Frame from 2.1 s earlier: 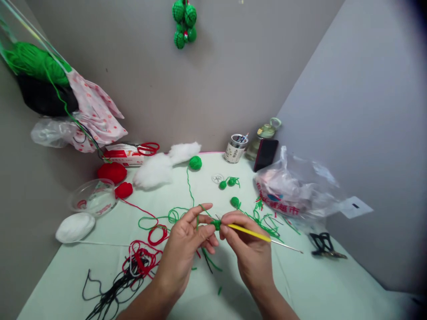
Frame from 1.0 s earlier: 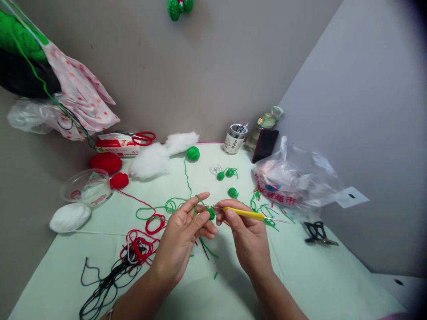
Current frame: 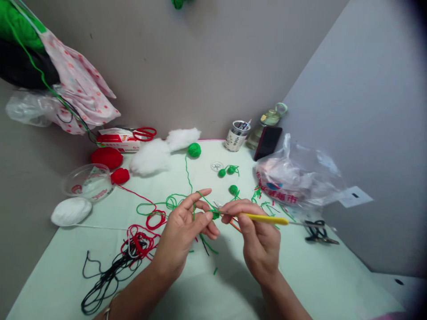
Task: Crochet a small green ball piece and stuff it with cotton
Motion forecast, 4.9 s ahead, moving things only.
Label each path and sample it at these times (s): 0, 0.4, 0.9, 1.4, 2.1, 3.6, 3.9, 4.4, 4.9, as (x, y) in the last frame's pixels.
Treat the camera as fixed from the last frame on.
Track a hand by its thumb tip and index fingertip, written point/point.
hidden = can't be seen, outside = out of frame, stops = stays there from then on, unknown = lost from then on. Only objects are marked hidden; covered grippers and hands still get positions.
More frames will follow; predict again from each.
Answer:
yellow-handled crochet hook: (264, 219) (264, 229) (254, 228) (258, 216) (265, 218) (264, 233) (235, 258) (234, 251) (255, 210)
left hand: (216, 208)/(211, 190) (215, 209)/(207, 188) (216, 209)/(206, 188) (211, 205)/(211, 191) (214, 207)/(215, 197) (217, 213)/(210, 195) (219, 212)/(217, 198) stops
right hand: (239, 213)/(226, 216) (231, 219)/(217, 221) (224, 217)/(216, 221) (235, 210)/(224, 210) (233, 213)/(223, 210) (233, 222)/(221, 222) (221, 225)/(211, 218) (219, 221)/(210, 214) (233, 206)/(223, 206)

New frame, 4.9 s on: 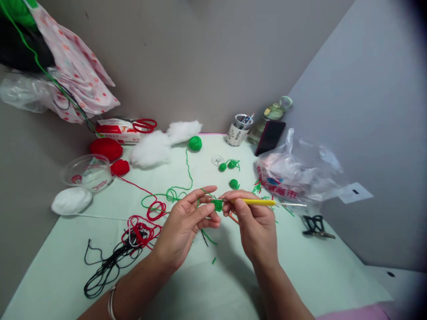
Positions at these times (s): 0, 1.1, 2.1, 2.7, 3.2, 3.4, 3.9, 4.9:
yellow-handled crochet hook: (257, 202) (257, 213) (262, 203) (261, 234) (259, 206) (251, 226) (257, 203) (263, 235)
right hand: (234, 198)/(225, 197) (231, 204)/(220, 203) (240, 199)/(227, 202) (229, 214)/(218, 212) (237, 201)/(226, 203) (223, 209)/(213, 203) (234, 198)/(224, 198) (229, 218)/(218, 213)

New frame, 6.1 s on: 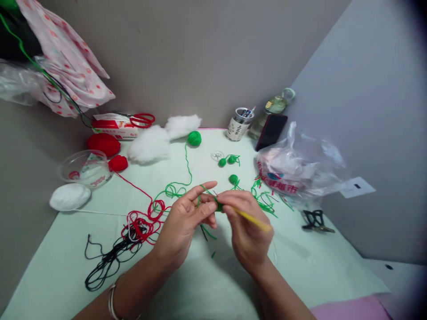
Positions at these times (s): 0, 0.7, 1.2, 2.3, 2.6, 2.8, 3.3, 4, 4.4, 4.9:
yellow-handled crochet hook: (254, 220) (258, 193) (254, 232) (258, 199) (263, 202) (258, 214) (260, 196) (267, 202) (266, 202) (260, 194)
small green crochet piece: (219, 205) (215, 201) (213, 202) (212, 203) (211, 200) (216, 203) (211, 200) (214, 202) (214, 204) (219, 207)
left hand: (222, 201)/(219, 185) (217, 197)/(217, 185) (216, 198)/(211, 180) (215, 197)/(216, 185) (215, 195)/(215, 185) (220, 201)/(217, 182) (217, 198)/(214, 182) (217, 199)/(216, 197) (218, 200)/(217, 200) (224, 204)/(216, 185)
right hand: (224, 205)/(214, 199) (241, 191)/(230, 194) (228, 210)/(215, 210) (238, 195)/(227, 196) (240, 196)/(229, 195) (231, 201)/(221, 198) (243, 191)/(231, 193) (248, 197)/(234, 197) (244, 198)/(231, 199) (242, 194)/(230, 198)

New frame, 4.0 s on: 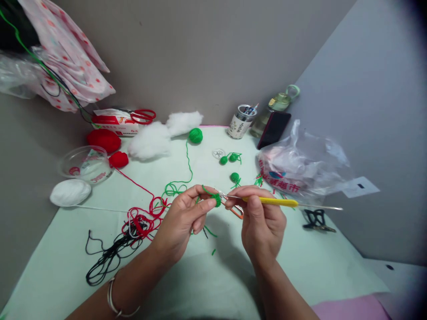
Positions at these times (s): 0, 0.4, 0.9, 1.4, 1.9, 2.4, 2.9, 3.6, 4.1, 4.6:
yellow-handled crochet hook: (272, 201) (271, 201) (264, 193) (263, 191) (274, 216) (237, 253) (249, 233) (267, 193) (270, 221) (274, 206)
left hand: (220, 197)/(218, 195) (221, 198)/(219, 198) (227, 202)/(218, 183) (222, 201)/(214, 177) (221, 203)/(211, 176) (223, 199)/(216, 181) (225, 201)/(218, 181) (221, 199)/(223, 187) (222, 201)/(218, 183) (217, 195)/(219, 182)
right hand: (252, 195)/(238, 195) (248, 196)/(235, 197) (246, 192)/(233, 196) (247, 188)/(234, 194) (243, 205)/(230, 204) (223, 215)/(212, 207) (226, 206)/(217, 200) (250, 192)/(235, 195) (237, 210)/(225, 207) (248, 199)/(235, 199)

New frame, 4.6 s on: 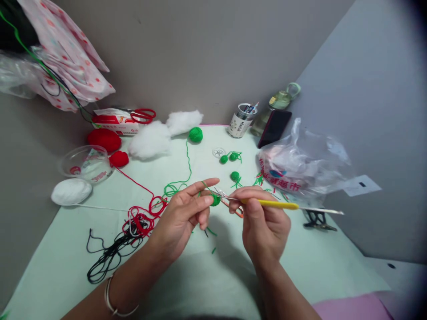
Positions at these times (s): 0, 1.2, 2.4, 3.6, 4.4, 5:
yellow-handled crochet hook: (274, 204) (264, 194) (262, 203) (260, 191) (271, 193) (268, 193)
left hand: (216, 193)/(218, 180) (224, 198)/(223, 185) (223, 197)/(222, 183) stops
right hand: (247, 197)/(234, 197) (242, 191)/(230, 192) (238, 195)/(227, 194) (243, 189)/(230, 191) (252, 189)/(237, 193) (250, 190)/(236, 195)

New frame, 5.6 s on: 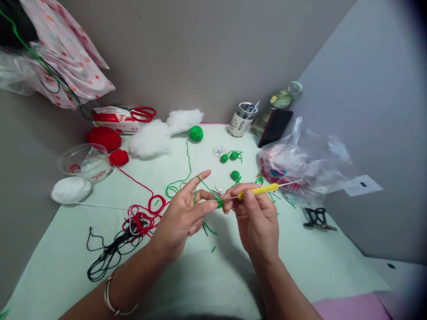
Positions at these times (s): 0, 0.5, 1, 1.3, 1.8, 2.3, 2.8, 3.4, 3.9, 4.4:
yellow-handled crochet hook: (262, 189) (263, 187) (266, 223) (276, 213) (241, 238) (264, 193) (260, 228) (262, 202) (258, 199) (269, 200)
left hand: (223, 203)/(211, 172) (221, 203)/(211, 174) (220, 202)/(203, 169) (219, 195)/(215, 178) (223, 197)/(220, 182) (223, 198)/(222, 185) (219, 200)/(215, 181) (224, 199)/(219, 182) (224, 200)/(222, 183) (220, 199)/(218, 184)
right hand: (246, 189)/(233, 194) (246, 186)/(236, 192) (228, 207)/(217, 207) (241, 203)/(231, 200) (226, 205)/(216, 199) (240, 190)/(231, 191) (227, 210)/(216, 205) (232, 197)/(223, 195) (236, 193)/(226, 194) (241, 196)/(229, 197)

